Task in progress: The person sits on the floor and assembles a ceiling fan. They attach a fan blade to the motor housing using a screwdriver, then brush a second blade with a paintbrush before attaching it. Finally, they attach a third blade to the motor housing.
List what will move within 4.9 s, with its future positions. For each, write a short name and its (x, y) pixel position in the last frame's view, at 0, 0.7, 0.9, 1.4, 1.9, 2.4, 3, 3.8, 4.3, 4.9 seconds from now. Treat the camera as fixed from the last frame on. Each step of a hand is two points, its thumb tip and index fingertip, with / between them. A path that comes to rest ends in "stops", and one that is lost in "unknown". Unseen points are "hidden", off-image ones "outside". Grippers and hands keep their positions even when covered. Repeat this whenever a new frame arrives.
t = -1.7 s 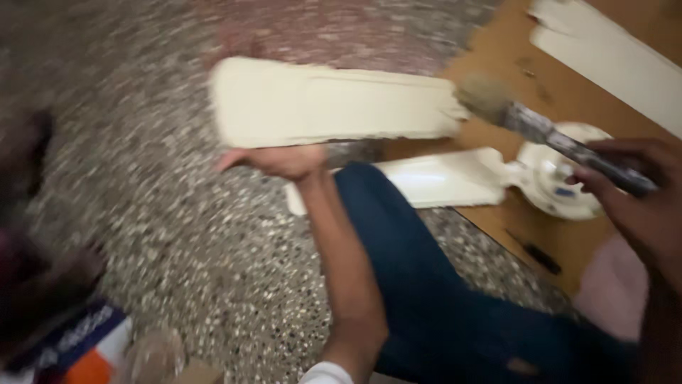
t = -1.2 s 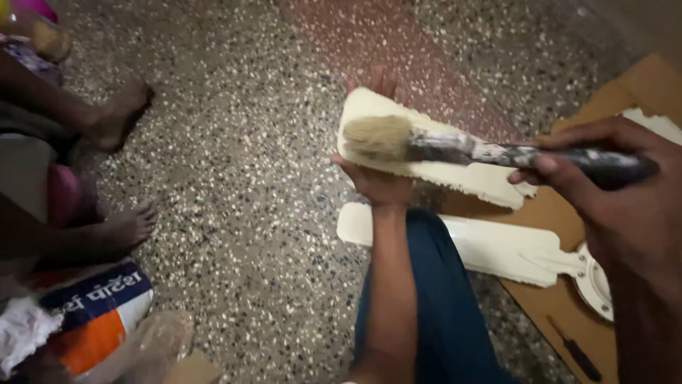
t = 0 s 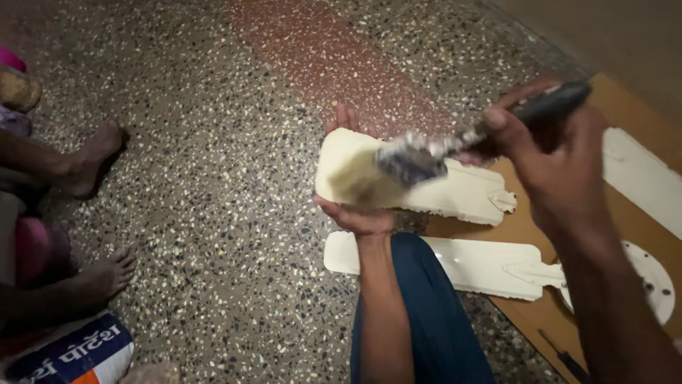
black-handled paintbrush: (453, 144) (522, 149) (532, 147) (579, 161) (523, 162) (534, 157) (533, 168) (516, 233) (516, 238) (560, 180)
left hand: (313, 199)/(327, 117) (313, 206)/(320, 124) (322, 186)/(324, 122) (321, 180)/(319, 120) (325, 181)/(323, 120) (324, 182)/(322, 122) (323, 185)/(327, 125) (322, 186)/(330, 131) (322, 185)/(328, 134) (318, 190)/(324, 137)
right hand: (503, 112)/(513, 111) (554, 130)/(558, 140) (593, 139)/(590, 144) (619, 156)/(622, 158) (568, 157)/(570, 156) (573, 148)/(582, 144) (546, 165)/(553, 160) (445, 204)/(441, 155) (446, 206)/(445, 161) outside/(651, 190)

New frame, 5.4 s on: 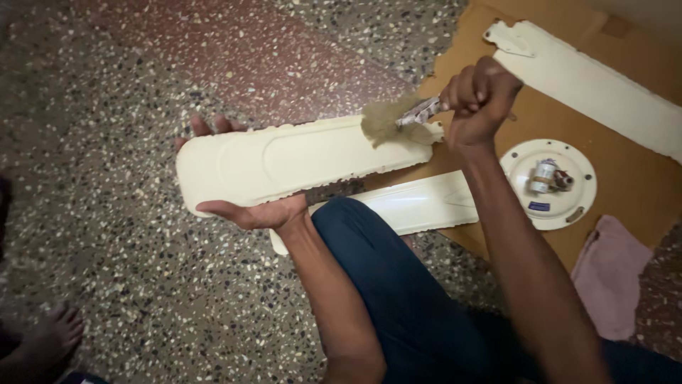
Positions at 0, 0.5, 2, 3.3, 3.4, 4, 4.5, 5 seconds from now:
cream fan blade: (307, 157) (304, 152) (301, 159) (300, 154) (300, 157) (288, 166) (284, 185) (291, 157)
black-handled paintbrush: (432, 107) (462, 121) (466, 134) (485, 127) (490, 125) (329, 199) (366, 128) (518, 90)
left hand: (195, 207)/(183, 143) (200, 202)/(188, 143) (206, 200)/(195, 137) (208, 199)/(203, 131) (209, 204)/(206, 135) (217, 220)/(230, 148) (226, 188)/(201, 179) (213, 181)/(199, 176)
right hand: (503, 64)/(480, 92) (512, 98)/(497, 113) (482, 121)/(494, 113) (487, 123)/(501, 117) (490, 118)/(506, 111) (314, 202)/(339, 178) (421, 166)/(427, 130) (587, 118)/(581, 102)

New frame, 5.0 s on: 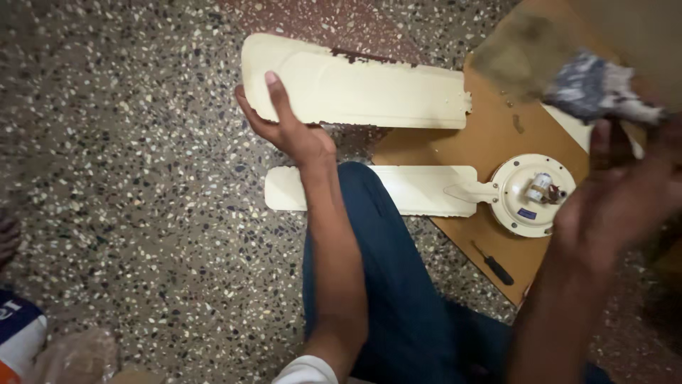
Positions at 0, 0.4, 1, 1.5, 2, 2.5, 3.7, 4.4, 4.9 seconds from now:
cream fan blade: (354, 90) (365, 92) (372, 87) (363, 86) (371, 86) (378, 85) (376, 83) (384, 78) (378, 76)
black-handled paintbrush: (607, 94) (473, 90) (363, 91) (420, 87) (487, 91) (527, 99) (503, 103) (498, 118) (512, 137)
left hand: (271, 81)/(251, 73) (248, 120)/(273, 69) (239, 127)/(269, 63) (238, 120)/(266, 57) (250, 99)/(267, 47) (250, 90)/(273, 34) (247, 89)/(276, 25) (261, 79)/(288, 22) (252, 85)/(268, 37)
right hand: (669, 136)/(660, 123) (506, 91)/(517, 81) (383, 79)/(401, 72) (426, 81)/(457, 79) (498, 81)/(518, 86) (524, 95)/(550, 96) (531, 108)/(545, 107) (510, 115)/(530, 117) (512, 137)/(530, 138)

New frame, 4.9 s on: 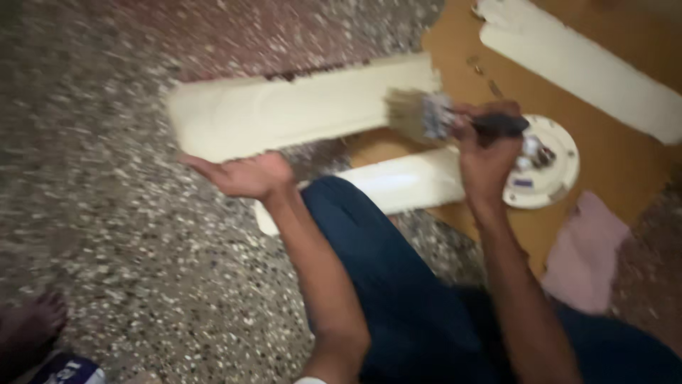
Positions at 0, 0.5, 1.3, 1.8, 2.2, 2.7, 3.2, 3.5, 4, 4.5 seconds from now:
cream fan blade: (304, 107) (322, 108) (311, 102) (311, 107) (306, 107) (300, 108) (310, 96) (312, 98) (328, 97) (324, 94)
black-handled paintbrush: (456, 118) (466, 135) (512, 108) (503, 109) (516, 110) outside (631, 258) (636, 264) (640, 266) (666, 278)
left hand: (184, 165)/(188, 113) (185, 157)/(194, 98) (175, 156)/(180, 91) (176, 158)/(179, 94) (175, 163)/(180, 102) (180, 171)/(175, 116) (188, 155)/(175, 101) (193, 160)/(178, 96) (227, 152)/(191, 92) (217, 147)/(178, 95)
right hand: (457, 118)/(473, 113) (472, 132)/(493, 131) (513, 107)/(536, 107) (504, 95)/(523, 99) (509, 98)/(529, 97) outside (622, 285)/(612, 275) (609, 290)/(609, 284) (590, 289)/(606, 279) (604, 296)/(603, 286)

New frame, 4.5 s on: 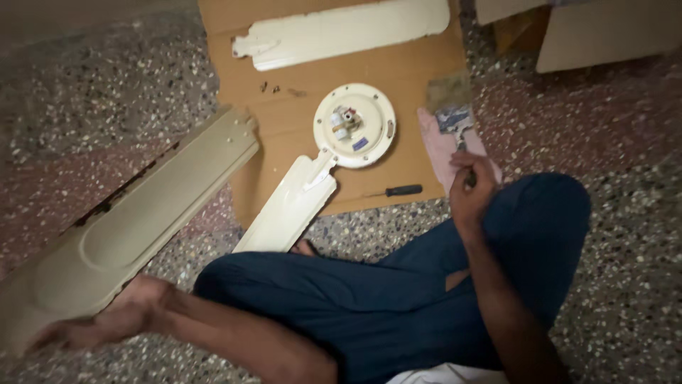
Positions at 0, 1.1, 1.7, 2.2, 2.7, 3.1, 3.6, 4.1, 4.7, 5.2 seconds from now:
cream fan blade: (133, 224) (345, 178) (529, 155) (634, 130) outside (551, 130) (528, 119) (518, 114) (524, 110) (518, 112)
black-handled paintbrush: (458, 132) (442, 140) (442, 140) (442, 140) (442, 140) (442, 140) (442, 140) (442, 140) (435, 125) (274, 98)
left hand: (57, 337)/(11, 326) (113, 258)/(108, 218) (298, 163)/(309, 140) (386, 173)/(394, 166) (338, 171)/(346, 159) (359, 188)/(364, 187) (382, 180)/(383, 177) (457, 162)/(434, 167) (439, 142)/(436, 149) (275, 149)/(287, 164)
right hand: (467, 168)/(457, 163) (446, 225)/(431, 140) (648, 211)/(627, 97) outside/(657, 80) outside (487, 153)/(485, 83) (464, 131)/(467, 87) (464, 123)/(475, 83) (469, 120)/(497, 81) (474, 129)/(491, 88)

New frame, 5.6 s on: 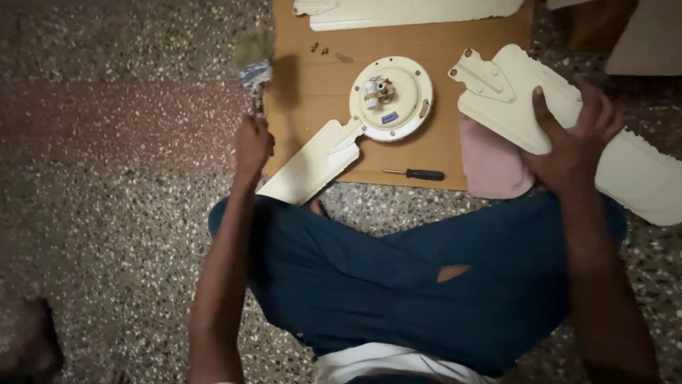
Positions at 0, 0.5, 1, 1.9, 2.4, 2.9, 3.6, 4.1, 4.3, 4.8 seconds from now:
cream fan blade: (575, 130) (567, 133) (554, 132) (565, 135) (571, 136) (565, 137) stops
black-handled paintbrush: (256, 87) (263, 103) (252, 103) (268, 112) stops
left hand: (260, 115)/(263, 127) (268, 124)/(261, 128) (255, 129)/(259, 138) (360, 157)/(354, 139) (421, 150)/(422, 114) (421, 148)/(423, 112) (420, 151)/(423, 112) (422, 156)/(422, 116) (423, 151)/(422, 112) (421, 148)/(423, 112)
right hand: (518, 139)/(536, 101) (515, 146)/(530, 106) (510, 156)/(524, 113) (518, 149)/(527, 103) (526, 149)/(533, 103) (520, 145)/(528, 99) stops

